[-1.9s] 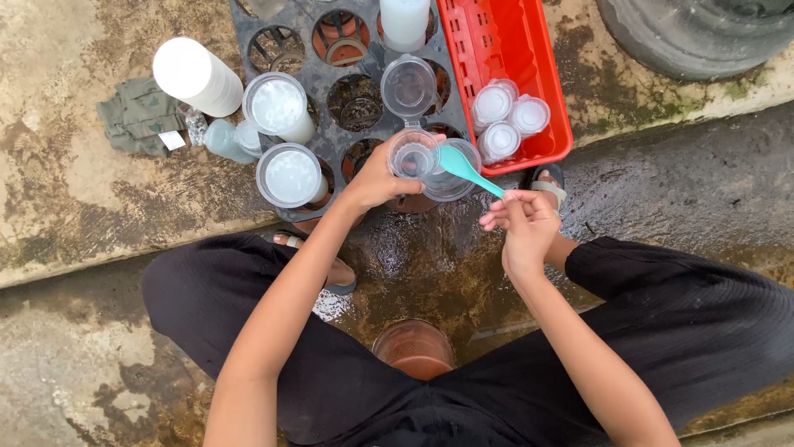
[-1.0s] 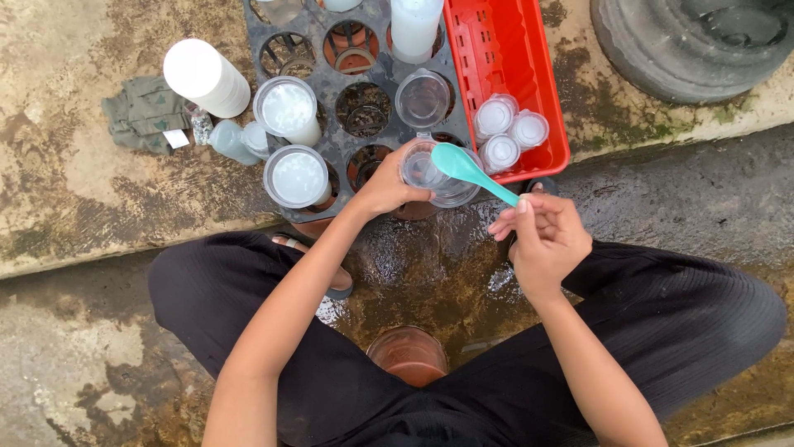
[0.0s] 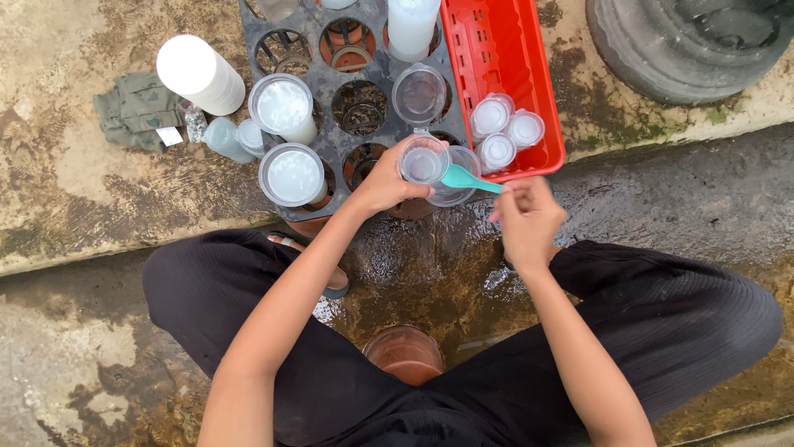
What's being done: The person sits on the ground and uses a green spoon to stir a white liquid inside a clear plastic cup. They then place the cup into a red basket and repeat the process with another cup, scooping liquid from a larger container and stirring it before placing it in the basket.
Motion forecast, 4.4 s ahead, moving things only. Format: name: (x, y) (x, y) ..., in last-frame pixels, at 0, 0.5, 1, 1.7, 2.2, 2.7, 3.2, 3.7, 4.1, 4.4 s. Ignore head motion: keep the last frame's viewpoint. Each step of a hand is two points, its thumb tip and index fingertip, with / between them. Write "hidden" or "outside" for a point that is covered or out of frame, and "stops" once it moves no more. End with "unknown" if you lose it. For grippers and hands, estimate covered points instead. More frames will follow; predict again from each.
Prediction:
green plastic spoon: (471, 180) (467, 186) (466, 189) (481, 172) (465, 167) (454, 176) (497, 159) (462, 173) (462, 182) (465, 187)
left hand: (435, 192)/(444, 151) (446, 200)/(455, 159) (445, 196)/(455, 154) (436, 187)/(441, 146) (430, 189)/(438, 146) (434, 190)/(443, 148) (432, 193)/(440, 151) (433, 192)/(440, 150) (444, 198)/(452, 156) (448, 200)/(458, 159)
right hand: (511, 192)/(503, 188) (485, 192)/(480, 194) (487, 199)/(485, 199) (527, 200)/(526, 199) (515, 195)/(514, 195) (483, 215)/(481, 214) (551, 182)/(550, 182) (488, 185)/(482, 187) (478, 189)/(476, 189) (479, 195)/(479, 194)

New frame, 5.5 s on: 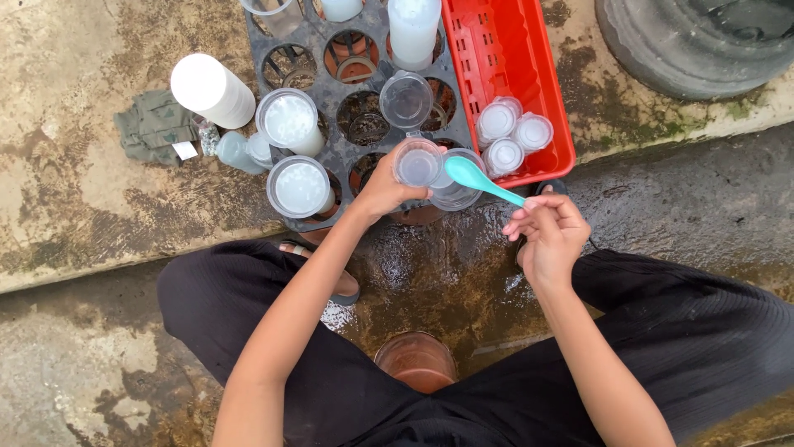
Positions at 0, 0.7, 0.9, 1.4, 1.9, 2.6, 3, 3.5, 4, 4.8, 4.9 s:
green plastic spoon: (480, 181) (458, 177) (451, 180) (503, 166) (471, 191) (473, 191) (473, 182) (475, 175) (457, 181) (480, 186) (480, 189)
small clear cup with hinged lid: (417, 166) (425, 174) (426, 175) (423, 175) (432, 178) (434, 180) (418, 169) (423, 172) (425, 173) (429, 172) (433, 176)
left hand: (441, 193)/(443, 149) (438, 200)/(445, 154) (437, 201)/(445, 151) (436, 201)/(444, 160) (449, 204)/(454, 163) (449, 208)/(459, 165) (437, 197)/(443, 155) (433, 198)/(439, 157) (438, 199)/(446, 153) (446, 198)/(452, 157) (453, 204)/(460, 161)
right hand: (528, 203)/(530, 202) (509, 199)/(507, 202) (481, 217)/(482, 222) (551, 192)/(552, 192) (494, 198)/(491, 198) (494, 202)/(494, 201) (512, 206)/(513, 205) (526, 203)/(526, 203) (488, 223)/(491, 225) (520, 202)/(517, 201) (512, 203)/(509, 202)

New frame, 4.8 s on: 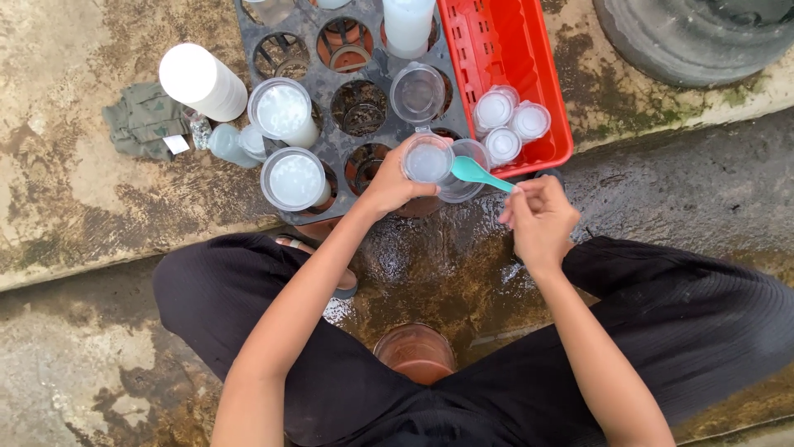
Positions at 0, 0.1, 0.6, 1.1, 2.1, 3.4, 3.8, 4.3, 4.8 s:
green plastic spoon: (479, 175) (479, 178) (476, 185) (471, 182) (486, 158) (491, 153) (476, 179) stops
small clear cup with hinged lid: (427, 161) (431, 166) (440, 174) (433, 167) (421, 161) (424, 161) (435, 167) (439, 173) (429, 164)
left hand: (444, 188)/(450, 145) (452, 194)/(458, 150) (457, 203)/(467, 160) (449, 194)/(457, 151) (435, 187)/(441, 146) (437, 188)/(444, 143) (449, 194)/(456, 151) (452, 197)/(464, 155) (444, 189)/(450, 147)
right hand: (519, 191)/(516, 190) (511, 192)/(507, 191) (491, 190)/(487, 192) (492, 190)/(491, 191) (537, 185)/(538, 186) (537, 183)/(537, 187) (501, 181)/(497, 184) (491, 182)/(488, 183) (499, 188)/(500, 188)

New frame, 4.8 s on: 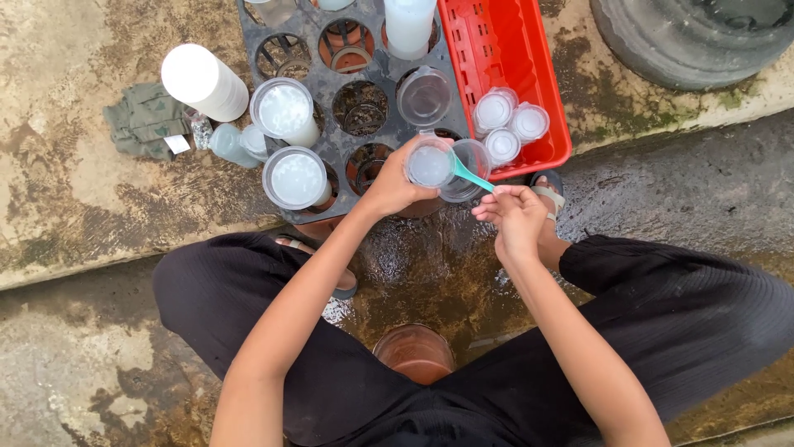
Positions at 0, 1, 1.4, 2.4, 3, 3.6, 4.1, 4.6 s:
green plastic spoon: (471, 176) (466, 165) (448, 174) (479, 178) (475, 180) (481, 168) (473, 164) (458, 172)
left hand: (444, 190)/(450, 148) (440, 188)/(441, 143) (440, 188)/(443, 139) (456, 200)/(463, 157) (446, 197)/(457, 154) (434, 191)/(439, 149) (438, 190)/(441, 147) (438, 192)/(443, 139)
right hand: (498, 189)/(499, 189) (520, 191)/(516, 191) (482, 217)/(476, 218) (499, 182)/(495, 184) (496, 187)/(494, 187) (528, 192)/(527, 190) (528, 185)/(528, 184) (488, 211)/(485, 209)

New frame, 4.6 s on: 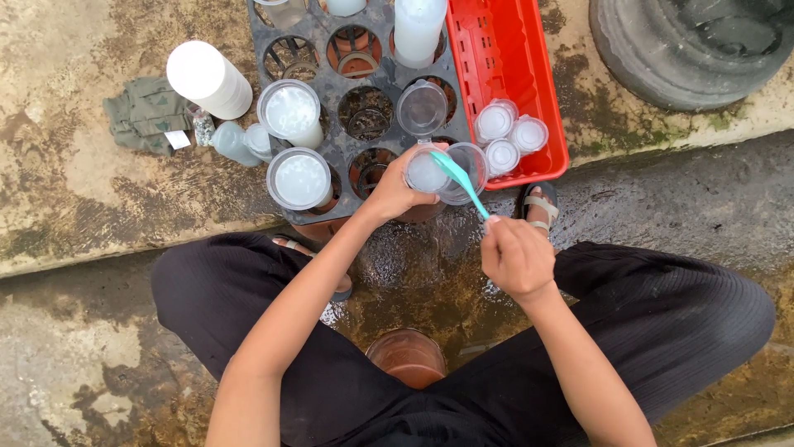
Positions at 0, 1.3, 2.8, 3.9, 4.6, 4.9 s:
left hand: (440, 197)/(447, 146) (453, 209)/(461, 166) (441, 197)/(446, 148) stops
right hand: (489, 218)/(487, 215) (490, 194)/(486, 193) (504, 208)/(503, 209) (499, 188)/(495, 189) (480, 186)/(474, 184) (500, 192)/(498, 189)

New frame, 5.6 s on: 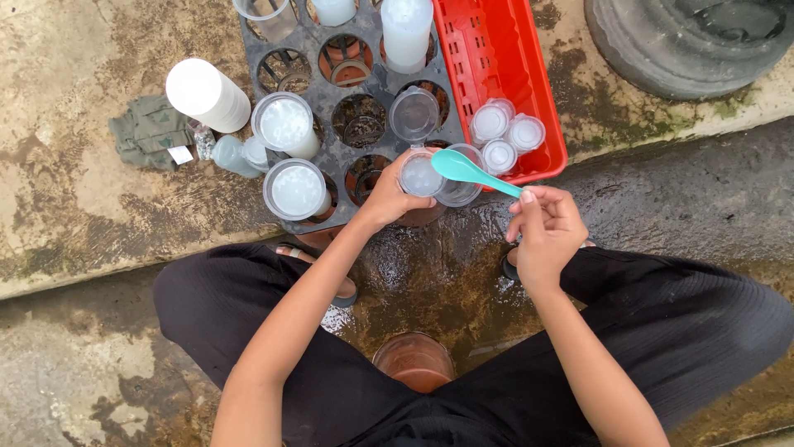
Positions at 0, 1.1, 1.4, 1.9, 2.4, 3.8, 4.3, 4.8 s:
small clear cup with hinged lid: (422, 175) (433, 184) (439, 191) (438, 191) (423, 174) (429, 176) (432, 179) (444, 194)
left hand: (436, 202)/(439, 155) (454, 212)/(453, 164) (459, 222)/(463, 172) (459, 220)/(463, 170) (444, 202)/(442, 157) (450, 205)/(441, 158) (454, 207)/(451, 163) (463, 223)/(463, 172)
right hand: (527, 193)/(525, 189) (508, 184)/(506, 182) (491, 188)/(488, 187) (493, 192)/(491, 192) (519, 196)/(518, 196) (518, 203)/(512, 207) (513, 188)/(508, 186) (487, 186)/(484, 189)

